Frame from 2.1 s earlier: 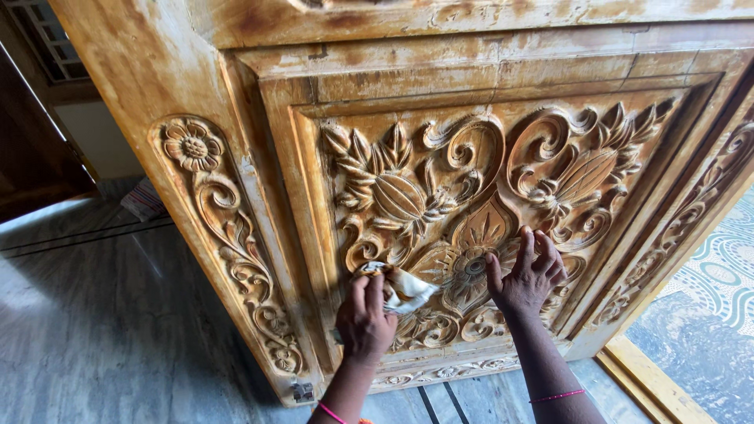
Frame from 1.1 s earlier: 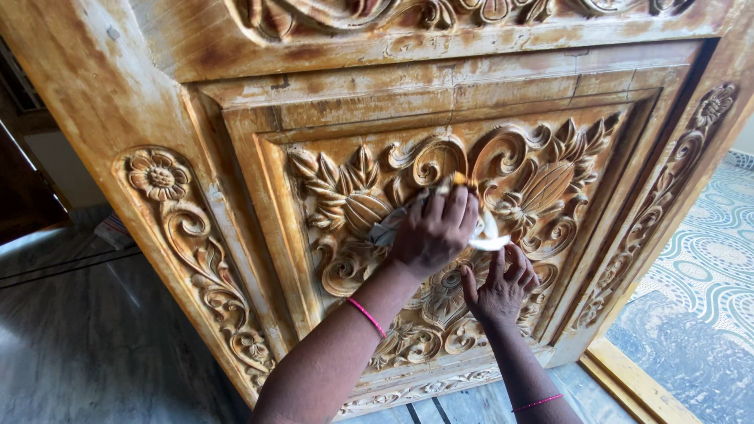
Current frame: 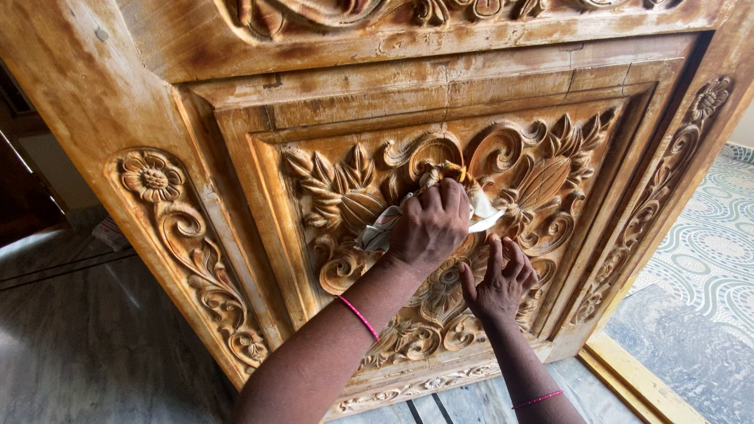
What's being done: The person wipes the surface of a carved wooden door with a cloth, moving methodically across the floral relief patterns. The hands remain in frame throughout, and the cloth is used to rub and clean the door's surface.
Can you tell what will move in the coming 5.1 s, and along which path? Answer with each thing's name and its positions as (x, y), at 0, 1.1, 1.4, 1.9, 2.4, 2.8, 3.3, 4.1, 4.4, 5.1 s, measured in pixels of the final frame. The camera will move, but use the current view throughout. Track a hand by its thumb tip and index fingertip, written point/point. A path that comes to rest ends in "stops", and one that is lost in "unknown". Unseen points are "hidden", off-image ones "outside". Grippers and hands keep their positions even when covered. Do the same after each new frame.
stained white cloth: (434, 206) (415, 150) (377, 161) (350, 157) (359, 177) (366, 197) (387, 223) (339, 173) (331, 174) (344, 157)
left hand: (455, 194)/(443, 185) (467, 145)/(465, 140) (415, 146)/(410, 134) (398, 148)/(390, 140) (385, 169)/(376, 163) (412, 193)/(397, 192) (430, 223)/(428, 213) (392, 174)/(384, 166) (386, 168)/(375, 163) (406, 147)/(398, 141)

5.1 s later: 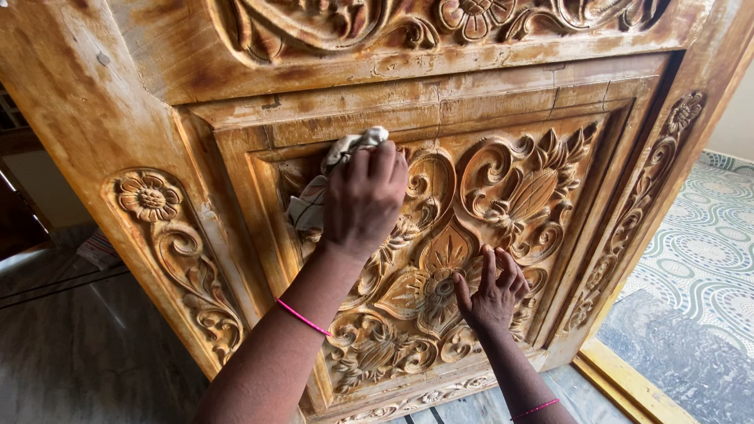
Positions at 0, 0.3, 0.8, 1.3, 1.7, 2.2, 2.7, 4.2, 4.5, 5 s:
stained white cloth: (337, 172) (338, 170) (376, 174) (359, 180) (396, 180) (384, 227) (381, 210) (378, 213) stops
left hand: (397, 162)/(389, 156) (395, 178)/(394, 166) (429, 191)/(426, 181) (413, 185)/(410, 176) (444, 172)/(438, 168) (424, 246)/(421, 243) (428, 224)/(423, 219) (420, 218)/(418, 210) stops
right hand: (455, 276)/(488, 247) (455, 276)/(487, 247) (456, 277)/(488, 248) (454, 278)/(484, 248) (454, 276)/(486, 247) (454, 277)/(486, 248) (454, 278)/(486, 248) (438, 395)/(444, 392) (463, 371)/(451, 366) outside

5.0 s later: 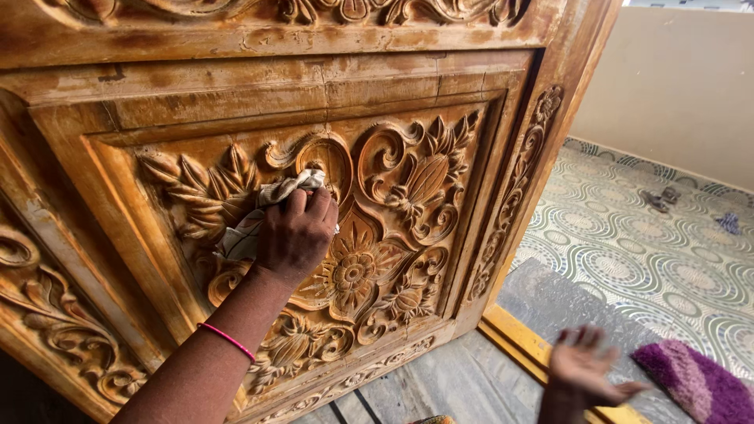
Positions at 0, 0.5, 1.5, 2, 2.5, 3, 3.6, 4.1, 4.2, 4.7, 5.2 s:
stained white cloth: (275, 206) (274, 205) (277, 210) (269, 224) (301, 207) (273, 224) (246, 211) (264, 201) (265, 201) (366, 235) (299, 206)
left hand: (324, 207)/(319, 203) (322, 207)/(319, 201) (326, 212)/(323, 208) (317, 227)/(312, 224) (343, 201)/(336, 189) (318, 220)/(315, 214) (284, 211)/(278, 196) (305, 190)/(297, 183) (309, 192)/(299, 185) (370, 257)/(371, 241) (314, 209)/(308, 204)
right hand: (656, 381)/(619, 341) (707, 412)/(678, 364) (497, 311)/(512, 322) (356, 242)/(389, 187) (357, 238)/(397, 190) stops

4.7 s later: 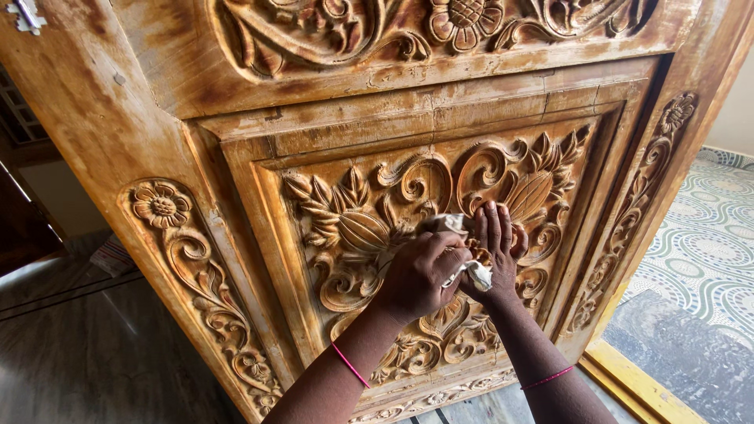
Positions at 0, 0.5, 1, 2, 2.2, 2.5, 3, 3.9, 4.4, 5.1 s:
stained white cloth: (457, 247) (397, 216) (306, 208) (335, 269) (337, 268) (302, 206) (335, 332) (361, 308) (432, 280) (422, 251)
left hand: (460, 269)/(462, 254) (410, 219)/(405, 215) (301, 221)/(308, 216) (339, 276)/(339, 259) (337, 269)/(340, 250) (292, 224)/(288, 194) (329, 340)/(323, 322) (354, 318)/(351, 304) (369, 284)/(368, 270) (372, 200)/(348, 151)
right hand: (449, 253)/(485, 207) (445, 250)/(487, 206) (443, 252)/(485, 207) (440, 255)/(483, 206) (442, 254)/(485, 207) (442, 256)/(483, 209) (440, 255)/(481, 207) (426, 279)/(466, 228) (418, 302)/(433, 285) (417, 284)/(412, 276)

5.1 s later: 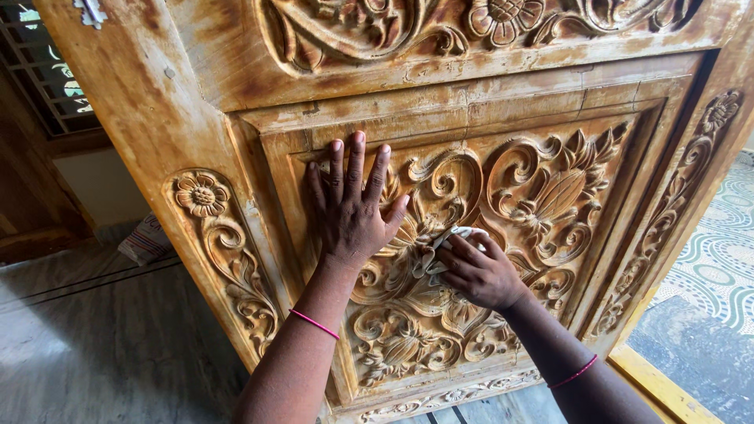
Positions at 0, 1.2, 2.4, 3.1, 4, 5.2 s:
stained white cloth: (450, 249) (454, 219) (463, 219) (508, 163) (538, 242) (610, 204)
left hand: (405, 196)/(385, 146) (373, 191)/(372, 178) (373, 190)/(370, 181) (373, 191)/(370, 183) stops
right hand: (444, 282)/(440, 273) (455, 244)/(453, 240) (456, 239)/(468, 217) (508, 174)/(515, 157) (530, 252)/(539, 240) (593, 212)/(612, 197)

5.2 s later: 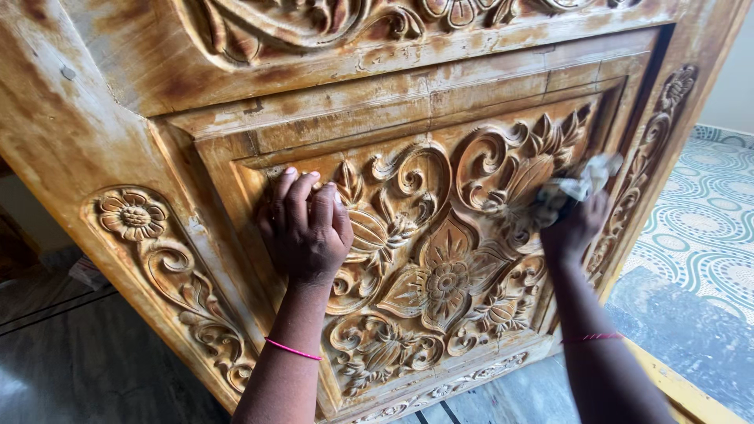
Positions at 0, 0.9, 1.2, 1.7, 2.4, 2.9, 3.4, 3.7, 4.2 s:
stained white cloth: (575, 188) (546, 219) (518, 247) (530, 264) (535, 245) (474, 236) (500, 255) (451, 216) (441, 245)
right hand: (559, 197)/(577, 181) (528, 218)/(545, 213) (504, 256)/(517, 246) (530, 276)/(543, 270) (518, 255)/(540, 241) (471, 248)/(484, 238) (478, 265)/(503, 252) (442, 222)/(456, 213) (415, 253)/(422, 239)

